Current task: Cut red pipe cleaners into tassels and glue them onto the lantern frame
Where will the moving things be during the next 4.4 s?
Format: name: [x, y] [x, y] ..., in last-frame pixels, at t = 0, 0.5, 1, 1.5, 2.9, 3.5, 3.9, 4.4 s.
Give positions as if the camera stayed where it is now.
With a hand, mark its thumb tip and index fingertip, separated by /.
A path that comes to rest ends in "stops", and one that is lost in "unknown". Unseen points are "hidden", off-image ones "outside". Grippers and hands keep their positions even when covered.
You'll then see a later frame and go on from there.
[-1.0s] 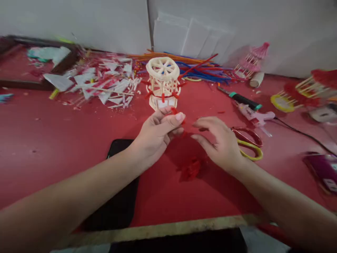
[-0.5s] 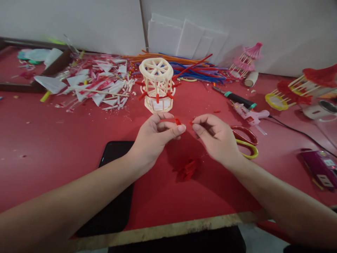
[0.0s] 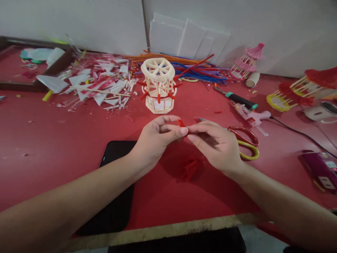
short red pipe cleaner bunch: [182, 125] [186, 129] [185, 131] [185, 131] [194, 151] [193, 153] [191, 156] [192, 158]
scissors with red and yellow handles: [242, 142] [242, 142] [242, 142] [242, 142] [234, 162] [232, 161] [230, 161] [231, 165]
left hand: [190, 128]/[177, 121] [192, 135]/[182, 126] [192, 133]/[182, 124] [192, 134]/[180, 128] [200, 157]/[191, 129] [198, 160]/[192, 136] [196, 156]/[192, 138] [197, 158]/[192, 140]
right hand: [191, 137]/[186, 133] [190, 142]/[190, 137] [189, 144]/[187, 135] [191, 144]/[187, 139] [241, 169]/[242, 160] unknown

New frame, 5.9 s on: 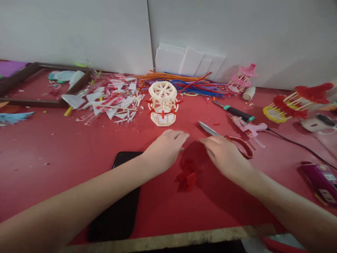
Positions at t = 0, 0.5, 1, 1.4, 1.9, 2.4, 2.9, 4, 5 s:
left hand: [181, 147]/[188, 140] [186, 149]/[195, 147] [182, 149]/[187, 151] [177, 145]/[180, 149] [174, 147]/[178, 152] [109, 92]/[113, 94] [119, 85]/[121, 91] [164, 103]/[163, 88] [162, 104]/[162, 90]
right hand: [208, 146]/[198, 144] [206, 145]/[203, 141] [210, 135]/[210, 135] [210, 134]/[209, 134] [210, 135]/[210, 134] [225, 122]/[221, 119] [217, 121]/[212, 122] [178, 94]/[178, 88] [187, 91]/[186, 86]

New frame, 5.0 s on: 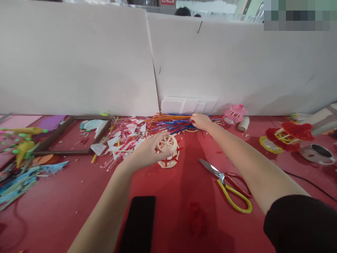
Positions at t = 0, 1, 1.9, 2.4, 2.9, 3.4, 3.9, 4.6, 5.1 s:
pile of cut red pipe cleaner pieces: [197, 218] [197, 218] [197, 218] [197, 218] [197, 218] [197, 218] [197, 218] [194, 189] [193, 173]
long red pipe cleaner bundle: [192, 122] [193, 122] [196, 110] [196, 120] [200, 110] [206, 98] [211, 150] [176, 196] [177, 205]
cream lantern frame: [167, 150] [167, 150] [167, 150] [167, 150] [167, 149] [169, 142] [169, 133] stops
left hand: [171, 151]/[171, 136] [172, 151]/[171, 138] [171, 152]/[171, 137] [171, 153]/[170, 136] [167, 151]/[169, 134] [171, 144]/[169, 129] [180, 136]/[183, 131] [182, 162]/[184, 168] [183, 173]/[183, 180]
right hand: [190, 124]/[190, 120] [191, 124]/[191, 120] [194, 115]/[195, 110] [193, 124]/[192, 120] unknown

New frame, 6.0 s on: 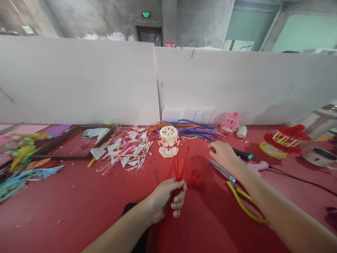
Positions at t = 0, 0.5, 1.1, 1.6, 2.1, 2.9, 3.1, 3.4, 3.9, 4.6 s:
long red pipe cleaner bundle: [175, 193] [173, 196] [182, 205] [184, 205] [173, 208] [177, 222] [177, 223] [179, 226] [181, 233] [177, 248]
left hand: [185, 182]/[184, 189] [184, 184]/[185, 190] [196, 196]/[198, 204] [202, 205]/[198, 196] [188, 183]/[194, 190] [198, 191]/[201, 211] [198, 193]/[203, 213] [200, 195]/[204, 223] [203, 208]/[214, 237] [200, 195]/[197, 238]
right hand: [211, 150]/[207, 151] [169, 152]/[161, 152] [195, 178]/[196, 165] [203, 173]/[207, 160] [204, 176]/[205, 166] [199, 187]/[196, 178] [198, 190]/[196, 181] [199, 186]/[198, 186] [202, 186]/[197, 180] [198, 190]/[194, 186]

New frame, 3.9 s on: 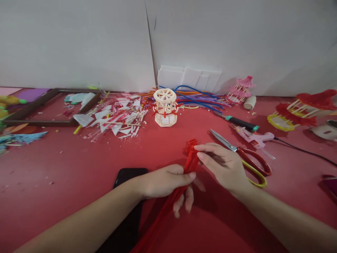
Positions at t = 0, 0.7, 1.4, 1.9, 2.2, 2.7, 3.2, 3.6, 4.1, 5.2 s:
long red pipe cleaner bundle: [174, 195] [168, 207] [163, 211] [163, 209] [164, 208] [160, 212] [148, 230] [149, 229] [148, 229] [152, 223]
left hand: [198, 174]/[206, 197] [196, 162]/[190, 199] [198, 157]/[198, 172] [199, 160]/[200, 169] [199, 159]/[201, 168] [194, 159]/[191, 173] [194, 176]/[199, 181] [196, 180]/[195, 188] [192, 174]/[195, 184] [200, 169]/[195, 188]
right hand: [198, 154]/[194, 149] [194, 158]/[190, 154] [195, 160]/[196, 161] [199, 155]/[197, 144] [198, 157]/[196, 151] [197, 163]/[196, 150] [210, 180]/[199, 174] [210, 188]/[202, 176] [199, 185]/[200, 182] [200, 169]/[202, 162]

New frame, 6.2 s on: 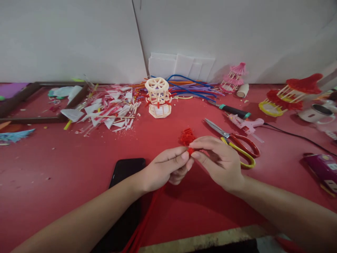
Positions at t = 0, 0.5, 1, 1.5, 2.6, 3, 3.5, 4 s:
long red pipe cleaner bundle: [156, 197] [155, 197] [150, 199] [148, 200] [173, 119] [179, 111] [177, 103] [172, 100]
left hand: [191, 154]/[185, 170] [191, 148]/[185, 165] [190, 149]/[185, 164] [191, 150]/[182, 164] [184, 139]/[185, 138] [185, 143]/[186, 142] [182, 143]/[185, 144] [184, 145]/[185, 131]
right hand: [193, 155]/[190, 147] [193, 151]/[189, 149] [189, 149]/[186, 149] [191, 152]/[187, 154] [187, 146]/[189, 155] [186, 153]/[188, 160] [184, 152]/[188, 160] [189, 143]/[189, 147]

